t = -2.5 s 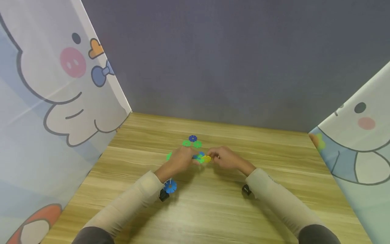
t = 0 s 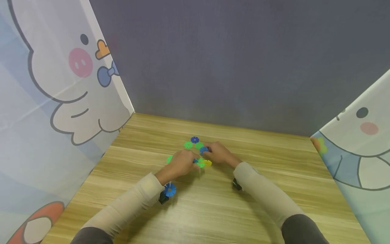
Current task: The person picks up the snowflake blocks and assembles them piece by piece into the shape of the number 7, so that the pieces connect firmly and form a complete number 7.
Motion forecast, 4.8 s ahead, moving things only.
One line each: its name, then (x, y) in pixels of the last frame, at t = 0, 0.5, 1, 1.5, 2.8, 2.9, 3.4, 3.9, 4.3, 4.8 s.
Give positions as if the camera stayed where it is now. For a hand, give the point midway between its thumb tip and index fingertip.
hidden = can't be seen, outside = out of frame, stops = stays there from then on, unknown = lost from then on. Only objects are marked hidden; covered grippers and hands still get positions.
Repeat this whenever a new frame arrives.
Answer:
multicolored snowflake block assembly: (200, 163) (201, 162) (200, 160) (199, 158) (199, 156) (199, 156) (199, 154) (174, 146) (178, 151) (178, 153)
light blue snowflake block: (204, 150) (208, 150) (212, 154) (214, 156) (213, 155) (212, 155) (212, 154) (210, 154) (208, 157) (206, 160)
left hand: (200, 166) (199, 165) (199, 164) (198, 161) (198, 159) (198, 159) (199, 157) (202, 155) (210, 159) (210, 161)
right hand: (204, 155) (206, 152) (211, 153) (213, 156) (212, 156) (212, 156) (212, 154) (211, 156) (208, 158) (206, 160)

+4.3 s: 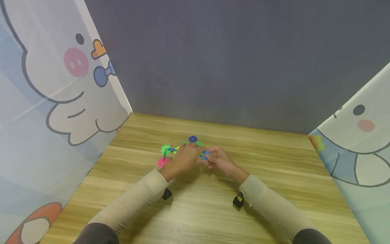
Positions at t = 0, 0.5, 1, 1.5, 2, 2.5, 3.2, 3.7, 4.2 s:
multicolored snowflake block assembly: (175, 150) (175, 152) (171, 154) (167, 156) stops
light blue snowflake block: (205, 156) (203, 159) (201, 159) (198, 160) (197, 159) stops
green snowflake block: (199, 144) (199, 144) (199, 144) (199, 144) (199, 144) (197, 144) (199, 146) (203, 150) (205, 154)
left hand: (207, 158) (208, 160) (202, 162) (197, 164) (196, 163) stops
right hand: (206, 157) (204, 159) (206, 153) (203, 143) (197, 143) (197, 145) (200, 148) (204, 154) (207, 160)

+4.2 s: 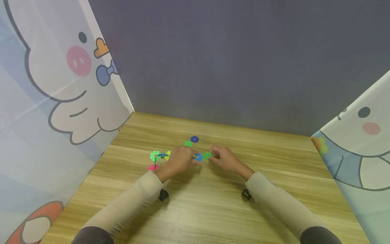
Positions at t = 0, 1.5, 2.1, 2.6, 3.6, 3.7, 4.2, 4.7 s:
green snowflake block: (207, 155) (205, 157) (202, 159) (203, 161) (204, 161) (204, 161) (204, 165) (203, 165)
left hand: (198, 161) (200, 162) (197, 162) (196, 163) (198, 164) (198, 165) (196, 168) (196, 169)
right hand: (209, 161) (205, 162) (204, 161) (203, 146) (197, 138) (196, 139) (194, 141) (198, 140)

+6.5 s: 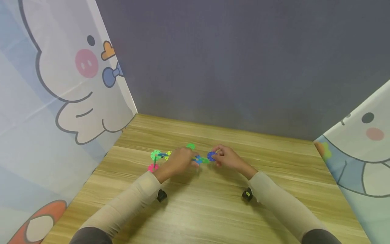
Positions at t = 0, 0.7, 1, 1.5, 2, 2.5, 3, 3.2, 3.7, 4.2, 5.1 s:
dark blue snowflake block: (211, 156) (213, 160) (212, 160) (212, 160) (210, 161) (211, 165) (209, 167) stops
left hand: (199, 164) (198, 162) (199, 162) (200, 162) (199, 163) (198, 167) (196, 170) stops
right hand: (212, 157) (213, 161) (212, 161) (212, 160) (210, 162) (210, 160) (206, 154) (204, 150) (194, 146) (191, 146) (196, 149)

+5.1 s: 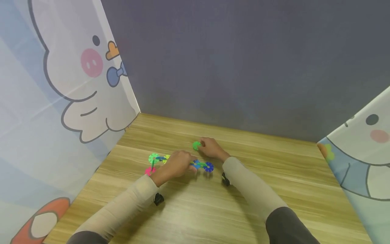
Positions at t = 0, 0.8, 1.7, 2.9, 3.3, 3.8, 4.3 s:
multicolored snowflake block assembly: (166, 159) (167, 158) (166, 156) (170, 155) (171, 150) (187, 142) (192, 139)
light blue snowflake block: (197, 164) (198, 162) (199, 159) (201, 159) (200, 155) (211, 149) (215, 148)
green snowflake block: (203, 165) (205, 163) (205, 160) (207, 159) (206, 155) (217, 150) (221, 150)
dark blue snowflake block: (208, 167) (210, 165) (211, 161) (213, 161) (213, 156) (223, 154) (227, 154)
green snowflake block: (197, 146) (213, 154) (220, 161) (220, 161) (220, 156) (231, 155) (235, 156)
left hand: (196, 169) (198, 167) (199, 163) (201, 162) (200, 156) (178, 140) (174, 141)
right hand: (198, 149) (215, 159) (222, 167) (220, 167) (221, 163) (231, 161) (236, 162)

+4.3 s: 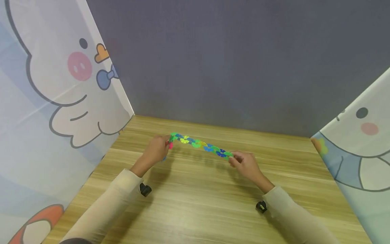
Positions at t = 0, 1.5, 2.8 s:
multicolored snowflake block assembly: (185, 140) (220, 152) (218, 155)
light blue snowflake block: (209, 148) (217, 174) (216, 177)
green snowflake block: (215, 149) (215, 181) (216, 184)
dark blue snowflake block: (221, 153) (213, 187) (214, 190)
green snowflake block: (229, 155) (212, 194) (215, 197)
left hand: (167, 142) (212, 142) (211, 146)
right hand: (230, 161) (212, 206) (214, 208)

